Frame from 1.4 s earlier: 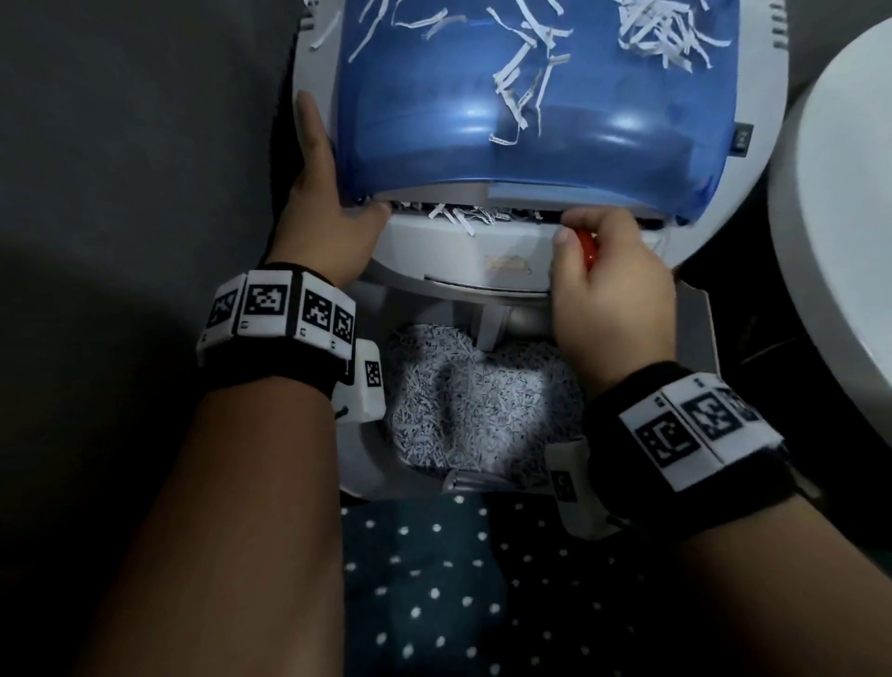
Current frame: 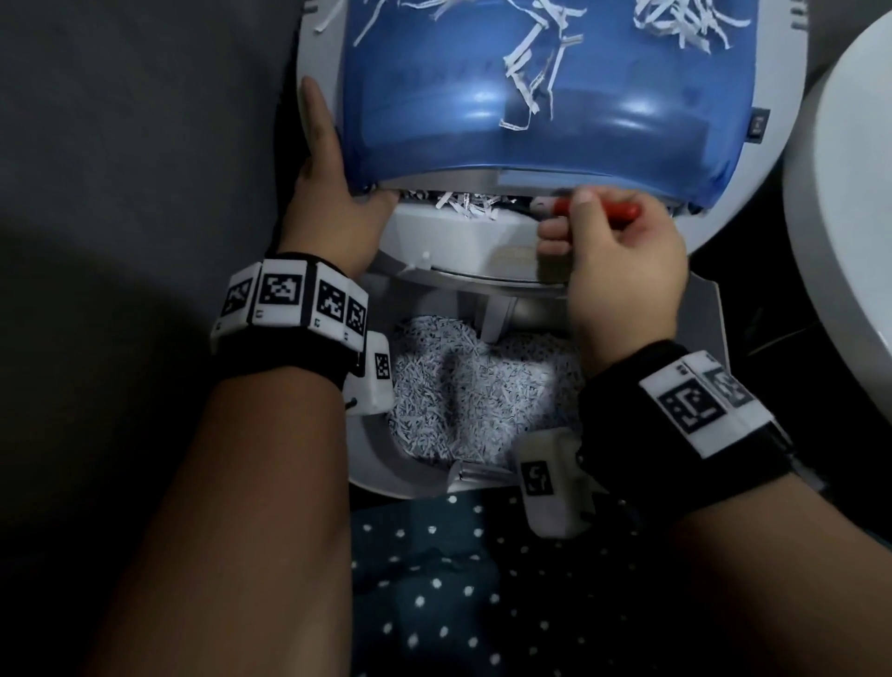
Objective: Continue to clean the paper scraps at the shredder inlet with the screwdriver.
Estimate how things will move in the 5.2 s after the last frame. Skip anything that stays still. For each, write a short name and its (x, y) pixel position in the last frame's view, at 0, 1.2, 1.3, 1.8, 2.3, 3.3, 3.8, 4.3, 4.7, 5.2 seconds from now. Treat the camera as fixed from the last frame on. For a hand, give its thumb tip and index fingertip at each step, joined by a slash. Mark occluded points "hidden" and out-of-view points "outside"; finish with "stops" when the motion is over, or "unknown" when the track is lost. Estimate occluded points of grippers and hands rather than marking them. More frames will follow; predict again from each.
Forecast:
red-handled screwdriver: (578, 208) (539, 182) (521, 185) (533, 192) (491, 202) (762, 203) (548, 243) (594, 222) (587, 225) (602, 228)
right hand: (575, 193)/(563, 204) (541, 150)/(543, 175) (513, 159)/(510, 176) (506, 179)/(512, 182) (467, 193)/(455, 187) (738, 188)/(717, 200) (537, 225)/(519, 213) (586, 205)/(571, 213) (580, 209)/(563, 212) (573, 204)/(562, 206)

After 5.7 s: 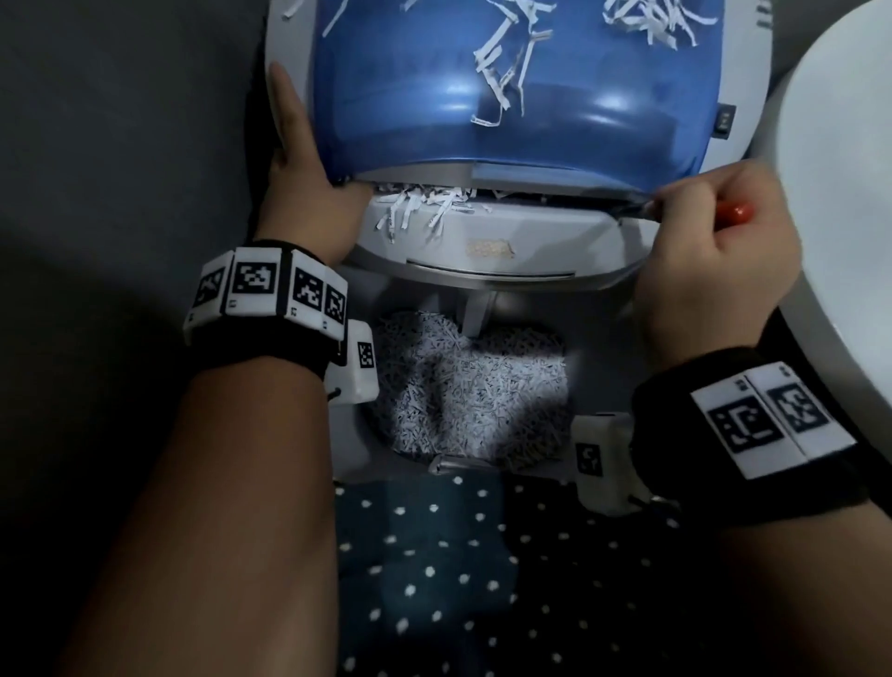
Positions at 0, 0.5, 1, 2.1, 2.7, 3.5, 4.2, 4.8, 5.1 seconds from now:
red-handled screwdriver: (697, 212) (560, 229) (543, 222) (491, 207) (482, 208) (518, 195) (502, 203) (485, 217) (489, 217)
right hand: (697, 189)/(672, 208) (545, 206)/(541, 202) (511, 199)/(502, 201) (485, 189)/(478, 199) (472, 172)/(450, 203) (511, 131)/(475, 195) (484, 152)/(474, 206) (457, 170)/(446, 210) (453, 174)/(435, 204)

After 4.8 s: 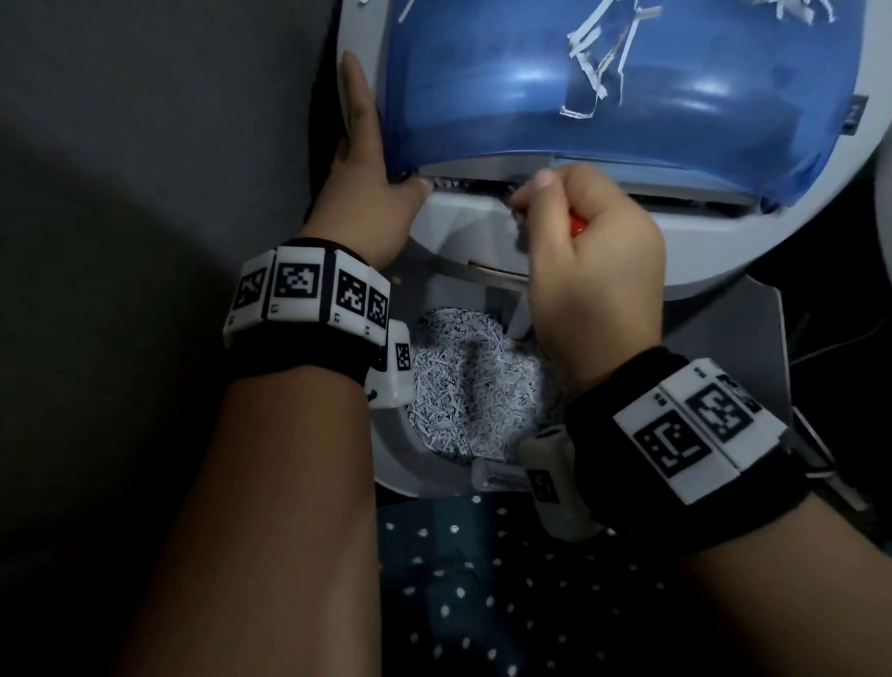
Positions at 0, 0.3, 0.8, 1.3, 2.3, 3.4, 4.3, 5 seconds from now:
red-handled screwdriver: (566, 221) (571, 221) (744, 216) (584, 240) (592, 221) (589, 213) (505, 244) (552, 227)
right hand: (542, 169)/(521, 212) (536, 174)/(511, 205) (782, 159)/(704, 207) (553, 199)/(538, 226) (584, 170)/(549, 224) (585, 163)/(561, 216) (486, 204)/(471, 220) (536, 182)/(517, 212)

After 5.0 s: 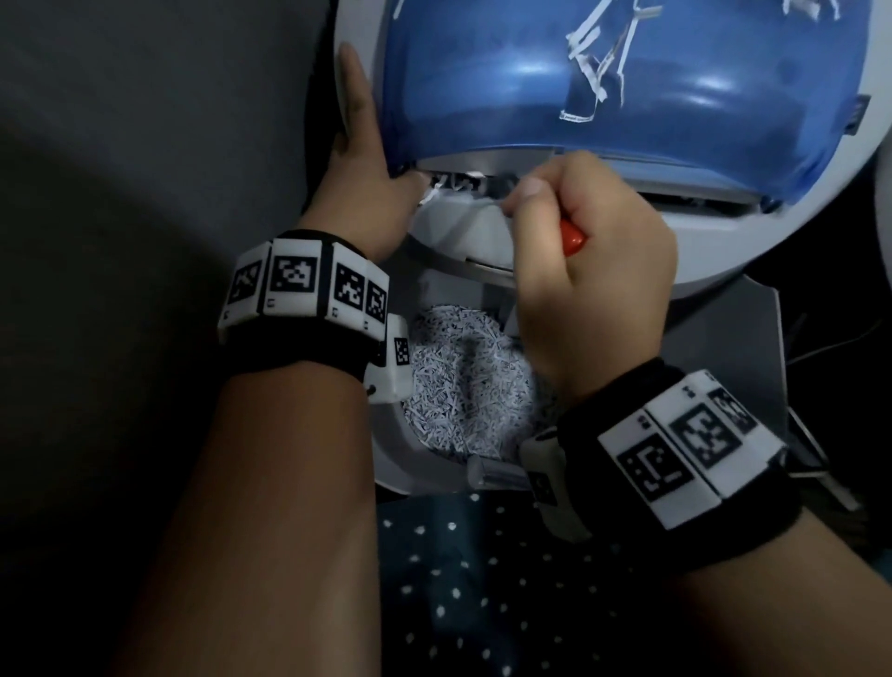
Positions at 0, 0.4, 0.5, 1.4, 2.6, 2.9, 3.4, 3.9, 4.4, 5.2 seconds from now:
red-handled screwdriver: (551, 223) (570, 213) (511, 222) (735, 219) (583, 233) (596, 230) (609, 208) (561, 232) (696, 214) (597, 213)
right hand: (535, 177)/(516, 207) (562, 161)/(539, 198) (492, 185)/(475, 213) (769, 161)/(691, 207) (560, 187)/(550, 214) (574, 182)/(559, 209) (614, 165)/(575, 198) (532, 177)/(509, 227) (702, 164)/(657, 208) (561, 156)/(550, 206)

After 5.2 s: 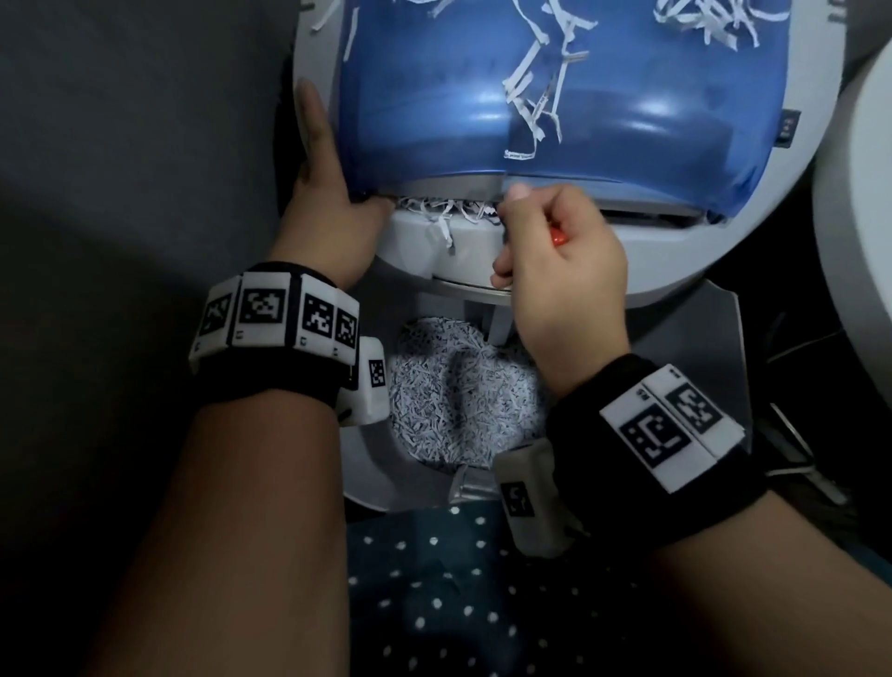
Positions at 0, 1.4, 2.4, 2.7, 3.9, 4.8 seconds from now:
red-handled screwdriver: (546, 232) (490, 229) (655, 221) (544, 262) (569, 236) (542, 257)
right hand: (508, 179)/(502, 227) (463, 191)/(456, 234) (653, 161)/(606, 217) (520, 223)/(508, 243) (561, 220)/(561, 226) (529, 229)/(548, 252)

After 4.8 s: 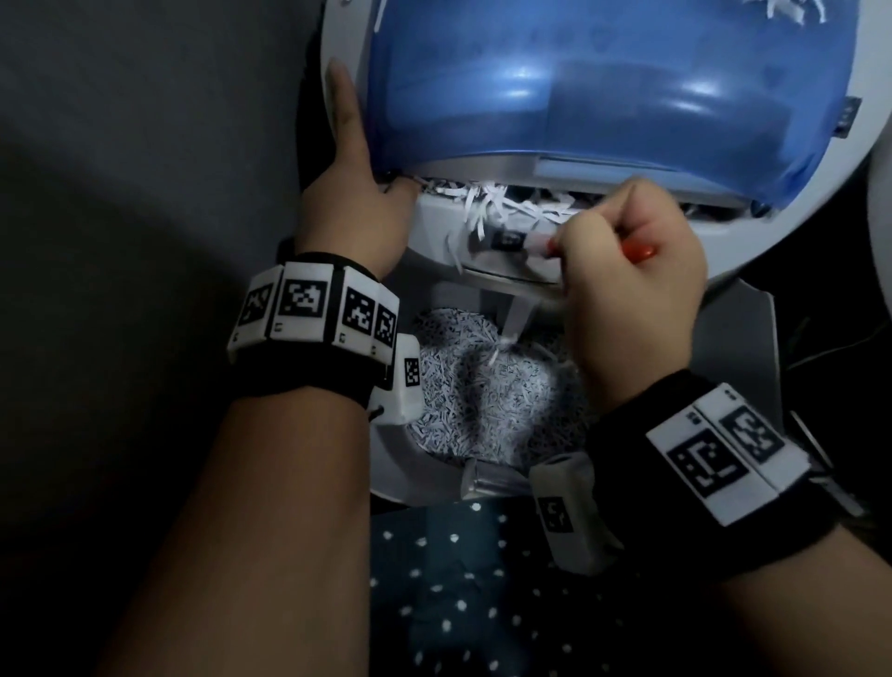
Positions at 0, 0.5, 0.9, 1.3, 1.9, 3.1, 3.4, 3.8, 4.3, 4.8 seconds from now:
red-handled screwdriver: (578, 247) (563, 211) (521, 228) (522, 235) (597, 239) (533, 230) (558, 221) (608, 208) (504, 223) (557, 220)
right hand: (565, 218)/(585, 243) (538, 185)/(549, 202) (497, 206)/(511, 220) (494, 218)/(504, 224) (574, 209)/(584, 220) (505, 203)/(515, 209) (528, 198)/(540, 200) (593, 170)/(616, 192) (486, 199)/(494, 209) (538, 197)/(550, 209)

